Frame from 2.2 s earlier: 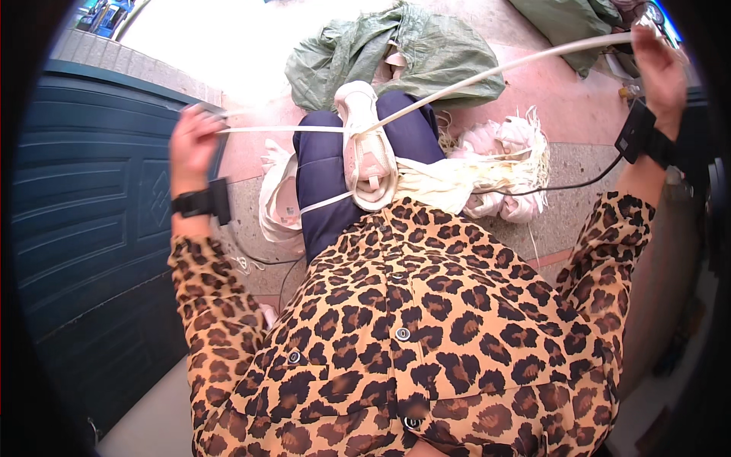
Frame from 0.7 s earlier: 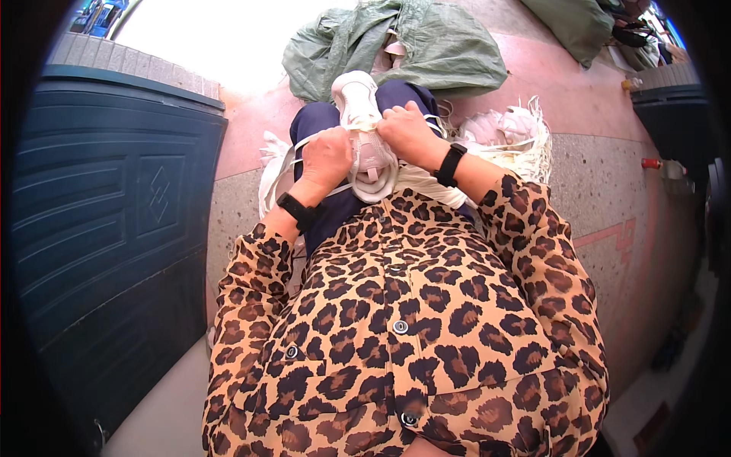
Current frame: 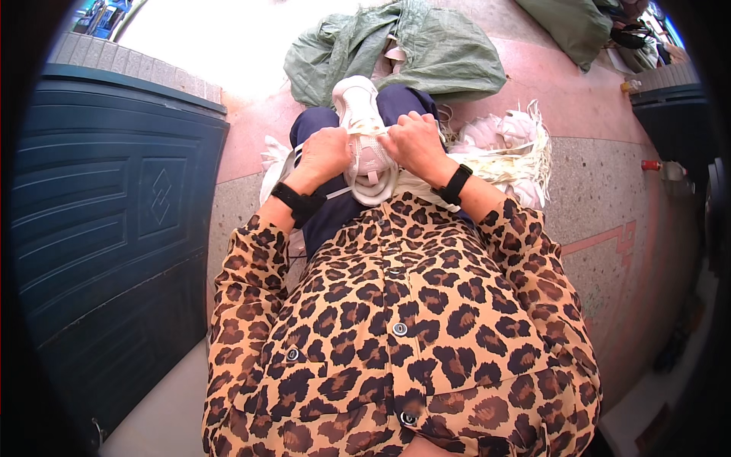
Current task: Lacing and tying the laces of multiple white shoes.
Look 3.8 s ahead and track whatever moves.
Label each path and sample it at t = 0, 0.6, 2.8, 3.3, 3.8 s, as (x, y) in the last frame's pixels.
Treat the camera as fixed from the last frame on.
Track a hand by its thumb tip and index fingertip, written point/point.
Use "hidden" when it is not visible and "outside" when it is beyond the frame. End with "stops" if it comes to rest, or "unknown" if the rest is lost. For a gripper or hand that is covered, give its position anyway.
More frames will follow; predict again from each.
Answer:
left hand: (345, 144)/(341, 146) (353, 154)/(344, 149) (356, 113)/(354, 101) (339, 133)/(339, 119) (343, 136)/(340, 123)

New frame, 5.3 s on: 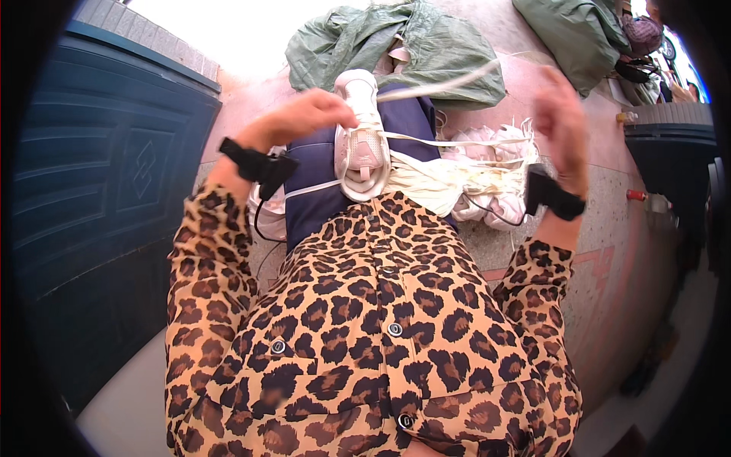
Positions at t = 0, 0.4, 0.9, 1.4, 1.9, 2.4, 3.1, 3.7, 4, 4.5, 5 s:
white shoelace: (368, 126) (351, 130) (361, 127) (360, 126) (364, 121) (368, 125) (363, 119) (367, 127) stops
left hand: (345, 115)/(343, 126) (130, 86)/(138, 84) (359, 146)/(356, 144) (353, 142)/(351, 140) (352, 122)/(359, 120) (354, 136)/(352, 136) (373, 135)/(365, 134) (364, 127)/(364, 128) (331, 110)/(332, 105) (143, 129)/(146, 131) (324, 127)/(325, 137)
right hand: (552, 94)/(539, 80) (383, 138)/(381, 137) (378, 135)/(378, 135) (374, 132)/(369, 119) (366, 123)/(371, 130) (386, 108)/(381, 108) (368, 93)/(364, 79) (383, 131)/(383, 125) (437, 148)/(427, 143) (548, 159)/(548, 158) (391, 129)/(388, 124)

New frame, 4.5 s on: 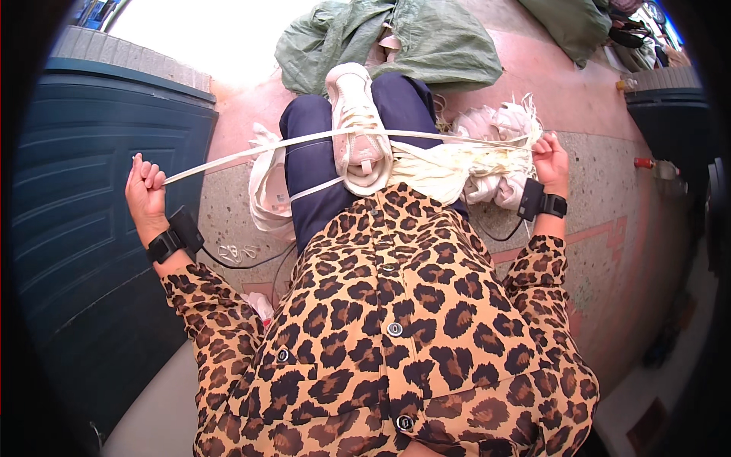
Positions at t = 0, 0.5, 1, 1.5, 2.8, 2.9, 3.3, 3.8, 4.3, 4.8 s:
white shoelace: (358, 129) (358, 124) (362, 121) (373, 117) (347, 121) (345, 121) (356, 129) (361, 127) (363, 125) (360, 130)
left hand: (140, 154)/(143, 155) (317, 126)/(319, 136) (347, 123)/(345, 128) (366, 117)/(362, 114) (109, 97)/(115, 95) (96, 112)/(108, 106) (324, 150)/(324, 150) (335, 144)/(333, 144) (336, 146)/(337, 144) (356, 159)/(342, 152)
right hand: (553, 133)/(554, 132) (385, 119)/(382, 114) (387, 117)/(387, 106) (384, 120)/(384, 109) (371, 120)/(369, 104) (373, 117)/(376, 106) (398, 142)/(394, 143) (395, 130)/(392, 132) (393, 122)/(393, 127) (386, 141)/(387, 142)

